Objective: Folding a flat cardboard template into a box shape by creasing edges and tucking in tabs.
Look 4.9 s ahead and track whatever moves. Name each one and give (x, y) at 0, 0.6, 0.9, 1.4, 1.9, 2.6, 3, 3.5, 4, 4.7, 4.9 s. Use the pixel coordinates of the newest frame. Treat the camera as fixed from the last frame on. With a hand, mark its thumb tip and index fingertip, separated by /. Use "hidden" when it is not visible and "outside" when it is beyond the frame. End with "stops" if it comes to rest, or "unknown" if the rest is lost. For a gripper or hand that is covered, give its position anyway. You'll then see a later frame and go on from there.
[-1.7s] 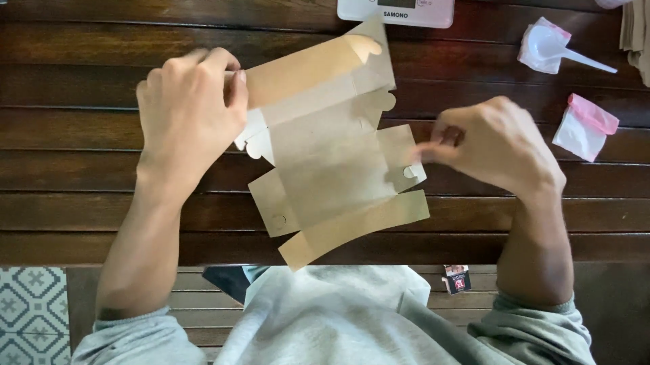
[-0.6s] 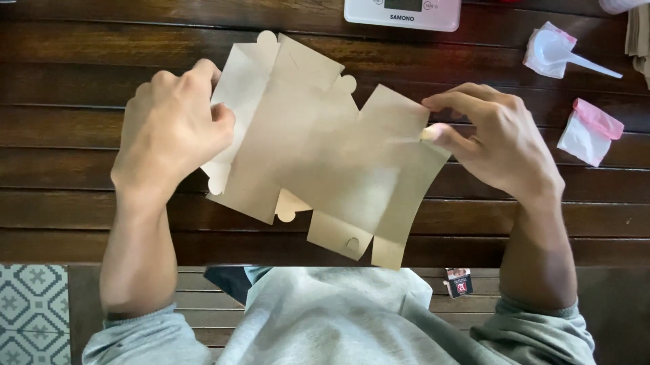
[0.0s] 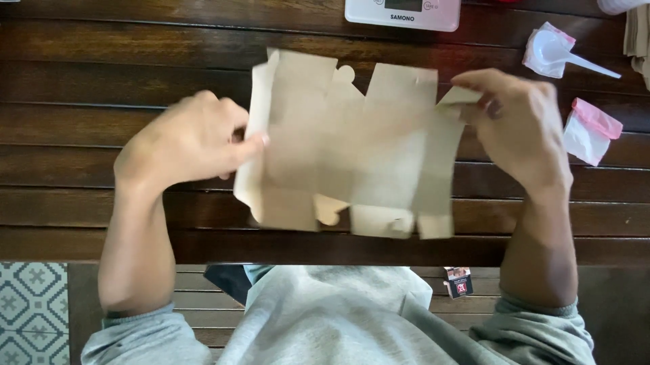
brown cardboard box template: (353, 145) (398, 102) (391, 106) (391, 111) (388, 110) (390, 99) (395, 95) (399, 96) (406, 100) (415, 108) (414, 109)
left hand: (260, 141)/(214, 160) (307, 114)/(309, 156) (311, 121)/(282, 160) (299, 200)/(316, 145) (310, 160)/(303, 166) (335, 141)/(312, 141) (323, 134)/(308, 142) (274, 129)/(303, 151) (352, 168)/(332, 155) (354, 151)/(343, 118) (365, 150)/(347, 126)
right hand: (449, 108)/(455, 81) (352, 204)/(379, 162) (348, 223)/(347, 184) (341, 206)/(343, 177) (341, 198)/(339, 170) (357, 164)/(353, 160) (375, 148)/(369, 146) (394, 138)/(382, 142) (376, 145)/(375, 140) stops

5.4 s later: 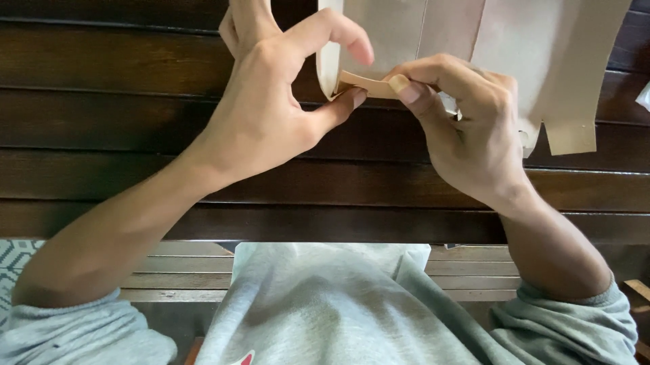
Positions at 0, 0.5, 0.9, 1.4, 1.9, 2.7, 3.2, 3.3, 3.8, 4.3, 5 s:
brown cardboard box template: (465, 39) (473, 36) (473, 37) (464, 39) (466, 40) (475, 33) (474, 33) (477, 26) (479, 19) (439, 68) (400, 91)
left hand: (368, 93)/(362, 56) (375, 103)/(352, 75) (371, 93)/(347, 87) (366, 89)/(341, 85) (376, 78)/(342, 80) (356, 87)/(329, 74) (366, 84)/(326, 47) (360, 82)/(344, 41) (396, 107)/(334, 107) outside (274, 2)/outside
right hand: (402, 80)/(396, 83) (414, 68)/(415, 77) (407, 70)/(406, 82) (400, 77)/(396, 89) (399, 75)/(398, 87) (403, 73)/(391, 79) (397, 77)/(384, 72) (393, 82)/(383, 76) (374, 107)/(386, 99) (348, 210)/(346, 176) (377, 188)/(361, 121)

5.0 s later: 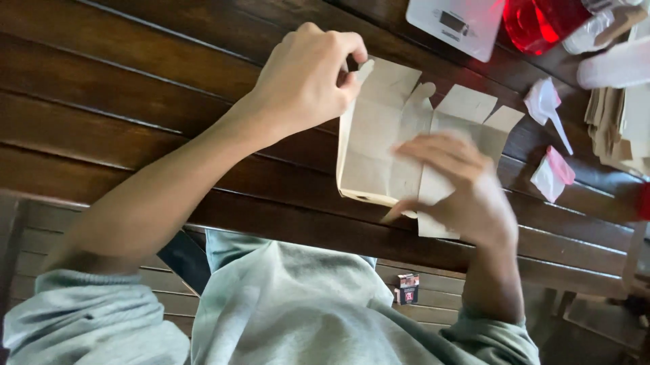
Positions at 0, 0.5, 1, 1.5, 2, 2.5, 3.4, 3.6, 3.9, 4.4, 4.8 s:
brown cardboard box template: (414, 142) (376, 170) (323, 181) (336, 126) (301, 82) (297, 79) (306, 67) (307, 69) (312, 71) (322, 77) (318, 79)
right hand: (390, 206)/(393, 154) (355, 269)/(334, 262) (421, 214)/(409, 209) (420, 132)/(415, 103) (371, 174)/(382, 164) (399, 151)/(407, 135) (407, 142)/(405, 137) (416, 133)/(413, 137) (419, 142)/(407, 145) (404, 147)/(403, 146) (399, 146)/(409, 142)

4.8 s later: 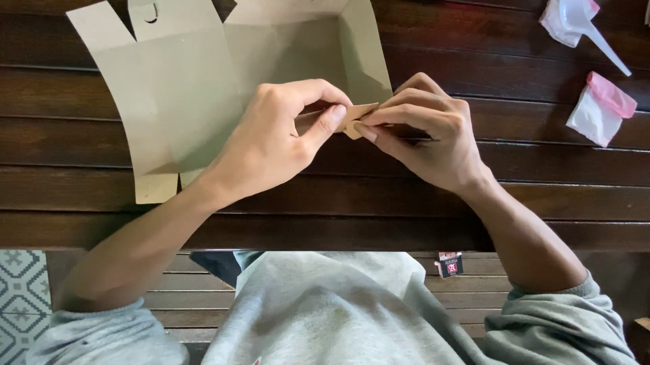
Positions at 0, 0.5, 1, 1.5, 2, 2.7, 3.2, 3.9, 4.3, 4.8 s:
brown cardboard box template: (236, 81) (238, 79) (242, 82) (252, 84) (272, 58) (284, 46) (301, 39) (331, 75) (340, 65) (349, 53)
left hand: (341, 109)/(350, 116) (349, 115)/(352, 121) (349, 126)/(354, 128) (356, 135)/(360, 137) (347, 166)/(351, 113) (306, 119)/(310, 118) (276, 92)/(282, 100) (341, 130)/(351, 136) (336, 113)/(359, 112) (339, 112)/(328, 102)
right hand: (361, 128)/(369, 121) (362, 131)/(382, 113) (358, 132)/(378, 100) (352, 145)/(373, 132) (366, 120)/(396, 117) (382, 113)/(391, 100) (383, 105)/(412, 126) (360, 153)/(373, 140) (376, 137)/(385, 133) (395, 110)/(404, 115)

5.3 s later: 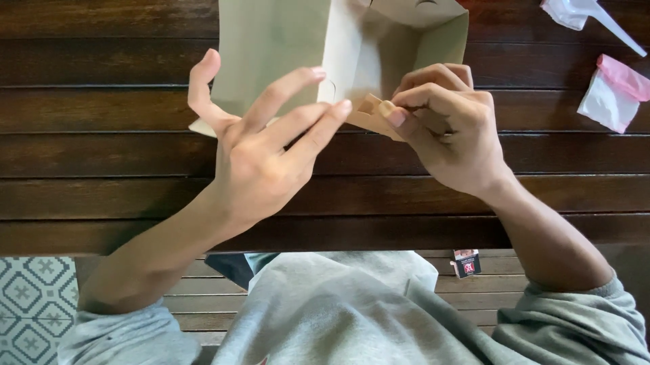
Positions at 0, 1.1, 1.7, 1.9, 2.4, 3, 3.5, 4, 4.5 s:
brown cardboard box template: (343, 56) (350, 68) (350, 68) (350, 69) (349, 70) (349, 69) (346, 71) (345, 74) (345, 77)
left hand: (338, 97)/(344, 115) (365, 125)/(350, 133) (362, 122)/(349, 134) (363, 125)/(349, 133) (362, 129)/(349, 138) (343, 124)/(344, 137) (346, 120)/(348, 138) (342, 122)/(343, 144) (334, 142)/(338, 156)
right hand: (390, 109)/(397, 114) (377, 125)/(384, 125) (376, 123)/(383, 123) (376, 122)/(382, 125) (378, 117)/(383, 126) (378, 121)/(383, 124) (376, 123)/(381, 129) (375, 126)/(377, 132) (369, 137)/(371, 138)

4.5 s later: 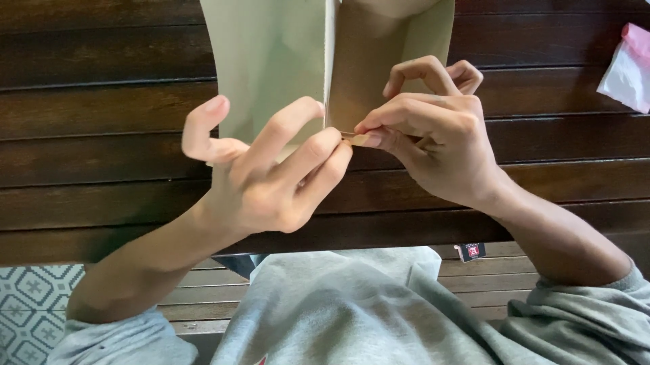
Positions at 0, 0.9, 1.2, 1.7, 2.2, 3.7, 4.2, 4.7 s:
brown cardboard box template: (331, 63) (333, 97) (323, 125) (308, 105) (314, 116) (370, 29) (357, 34) (367, 36)
left hand: (320, 141)/(326, 154) (311, 146)/(333, 112) (245, 120)/(294, 35) (171, 31)/(239, 71) (219, 112)/(249, 92) (332, 106)/(314, 111) (325, 105)/(335, 110) (328, 110)/(339, 114)
right hand: (362, 130)/(364, 131) (466, 24)/(461, 7) (437, 65)/(420, 53) (354, 158)/(348, 152) (362, 187)/(344, 193) (376, 90)/(395, 98) (363, 113)/(372, 111) (363, 113)/(378, 107)

